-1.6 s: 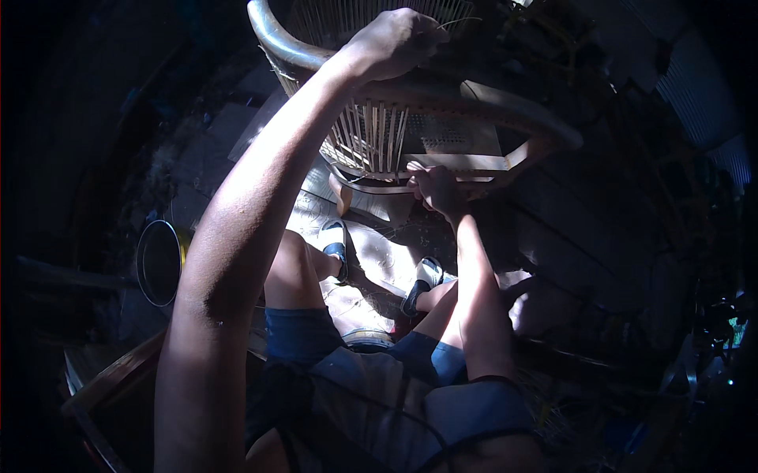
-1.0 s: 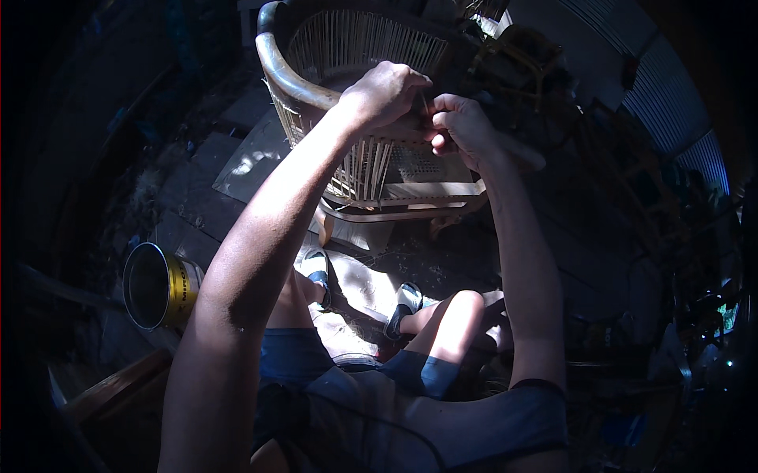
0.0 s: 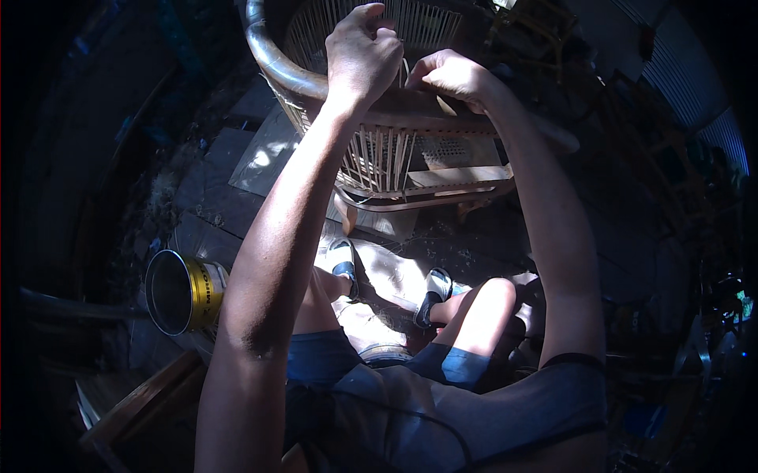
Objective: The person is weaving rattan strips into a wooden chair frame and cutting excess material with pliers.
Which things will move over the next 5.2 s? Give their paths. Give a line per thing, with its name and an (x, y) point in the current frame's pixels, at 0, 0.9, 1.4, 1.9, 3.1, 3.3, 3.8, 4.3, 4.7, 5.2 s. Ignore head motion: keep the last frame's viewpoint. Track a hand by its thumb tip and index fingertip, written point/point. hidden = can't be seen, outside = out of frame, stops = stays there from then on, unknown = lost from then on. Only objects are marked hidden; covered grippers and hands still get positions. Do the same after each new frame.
thin rattan strip: (404, 67) (415, 69) (408, 116) (399, 169) (395, 199) (395, 197) (386, 187) (401, 199) (408, 162) (397, 169)
left hand: (379, 32)/(376, 10) (386, 30)/(388, 17) (400, 115)/(399, 135) (390, 182)/(387, 199) (371, 142)/(384, 157) (392, 147)/(392, 163) (380, 154)/(379, 156) (384, 164)/(371, 169) (399, 161)/(392, 164) (404, 169)/(403, 170)
right hand: (417, 84)/(407, 88) (408, 84)/(406, 93) (399, 84)/(403, 100) (385, 78)/(394, 79) (380, 71)/(387, 76) (398, 65)/(404, 75) (408, 192)/(401, 203) (402, 210)/(394, 214) (426, 146)/(433, 162) (421, 136)/(420, 154)

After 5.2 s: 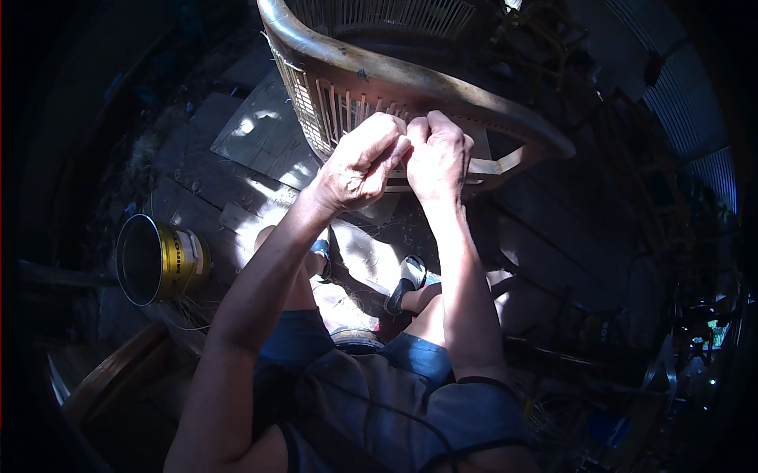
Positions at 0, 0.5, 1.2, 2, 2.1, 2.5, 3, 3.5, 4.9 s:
left hand: (405, 149)/(404, 149) (370, 182)/(374, 183) (394, 152)/(395, 141) (391, 154)/(387, 142) (392, 154)/(388, 141) (376, 123)/(373, 122) (396, 124)/(382, 118) (397, 119)/(388, 115) (282, 329)/(285, 334)
right hand: (426, 118)/(422, 136) (401, 147)/(388, 151) (407, 137)/(405, 131) (402, 155)/(395, 137) (403, 156)/(395, 138) (454, 130)/(457, 109) (419, 109)/(413, 57) (424, 108)/(412, 59) (463, 262)/(468, 257)

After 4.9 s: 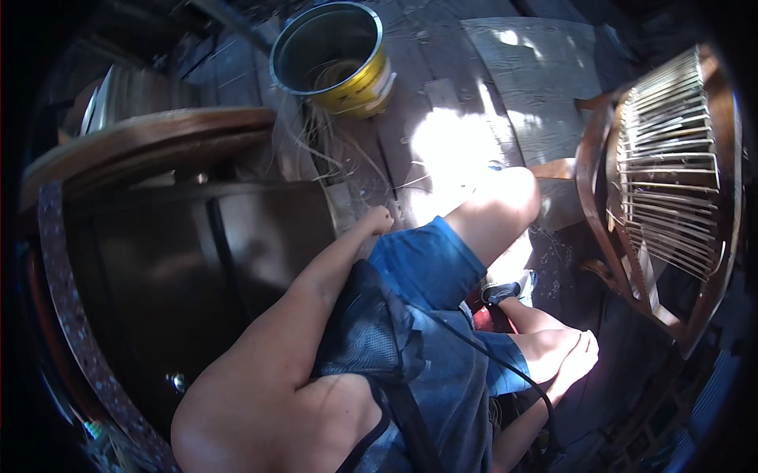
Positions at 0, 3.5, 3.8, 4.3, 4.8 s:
coil of rattan strips: (339, 74) (323, 61) (335, 67) (316, 69) (312, 49)
left hand: (390, 221)/(386, 226) (338, 79)/(331, 71) (351, 85)/(348, 79) (343, 83)/(336, 75) (332, 70)/(326, 58)
right hand: (585, 334)/(587, 332) (701, 264)/(714, 248) outside unknown

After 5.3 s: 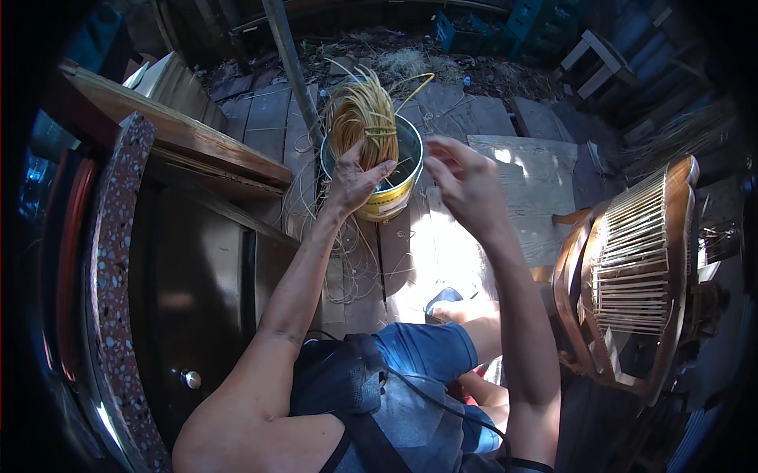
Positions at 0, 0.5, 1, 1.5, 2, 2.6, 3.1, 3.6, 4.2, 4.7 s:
coil of rattan strips: (365, 123) (370, 125) (367, 117) (383, 106) (375, 111) (380, 121) (362, 124) (377, 132) (395, 133) (390, 130)
left hand: (390, 164)/(385, 146) (390, 173)/(387, 151) (394, 172)/(390, 150) (392, 156)/(392, 145) (388, 143)/(383, 124) (348, 119)/(361, 120) (365, 137)/(365, 123) (381, 129)/(369, 115) (391, 116)/(373, 90) (381, 119)/(370, 97)
right hand: (430, 157)/(427, 143) (403, 124)/(407, 115) (418, 130)/(420, 123) (416, 138)/(424, 139) (439, 141)/(438, 133) (374, 113)/(373, 105) (371, 112)/(379, 111) (390, 114)/(396, 111) (427, 99)/(434, 85) (406, 108)/(406, 112)

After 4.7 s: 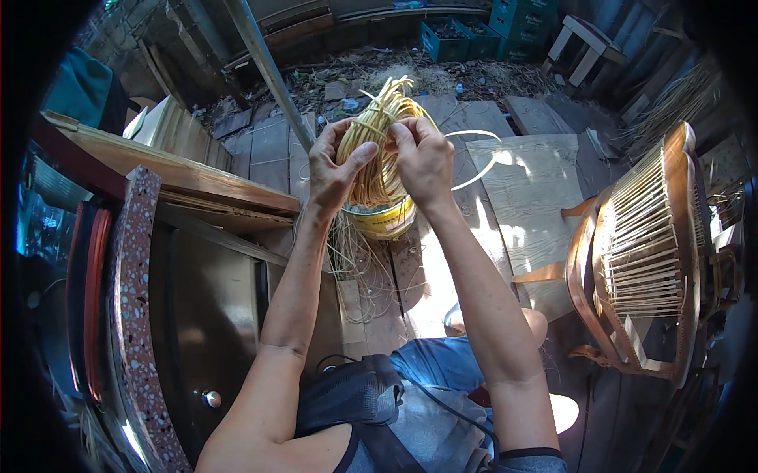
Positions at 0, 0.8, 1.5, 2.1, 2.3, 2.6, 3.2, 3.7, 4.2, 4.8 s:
coil of rattan strips: (381, 150) (385, 154) (387, 151) (397, 170) (387, 181) (387, 179) (384, 185) (383, 172) (390, 167) (382, 151)
left hand: (371, 141)/(359, 121) (373, 138)/(366, 113) (380, 144)/(365, 122) (374, 144)/(369, 116) (375, 148)/(378, 131) (374, 149)/(374, 137) (367, 145)/(372, 139) (352, 139)/(353, 132) (379, 151)/(354, 117) (400, 182)/(385, 136)
right hand: (393, 127)/(395, 131) (396, 138)/(402, 135) (416, 138)/(412, 139) (400, 150)/(399, 144) (396, 156)/(398, 147) (398, 156)/(399, 151) (386, 173)/(394, 170) (406, 151)/(404, 146) (400, 166)/(390, 170) (405, 159)/(409, 156)

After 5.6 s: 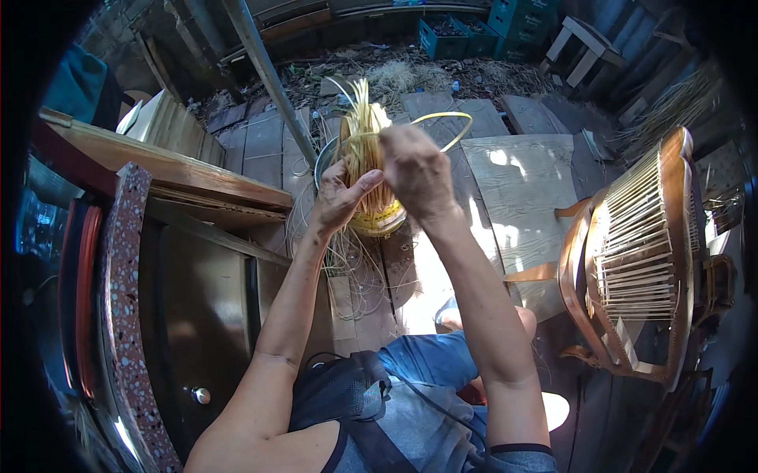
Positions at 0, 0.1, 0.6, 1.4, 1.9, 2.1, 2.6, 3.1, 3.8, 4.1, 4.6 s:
coil of rattan strips: (367, 154) (372, 159) (377, 172) (394, 174) (383, 176) (373, 169) (389, 171) (476, 153) (500, 132) (570, 136) (492, 197)
left hand: (373, 172)/(375, 156) (376, 176)/(378, 161) (392, 172)/(392, 164) (414, 200)/(403, 197) (343, 154)/(368, 148) (303, 149)/(335, 141) (348, 166)/(374, 155) (366, 114)/(383, 119) (438, 82)/(436, 72) (443, 130)/(416, 140) (482, 165)/(486, 176)
right hand: (391, 145)/(390, 137) (434, 130)/(430, 125) (416, 154)/(414, 145) (434, 152)/(423, 155) (465, 186)/(470, 168) (478, 192)/(474, 182) (424, 147)/(392, 158) (469, 166)/(460, 157) (592, 152)/(552, 132) (598, 123)/(577, 128) (463, 214)/(466, 212)

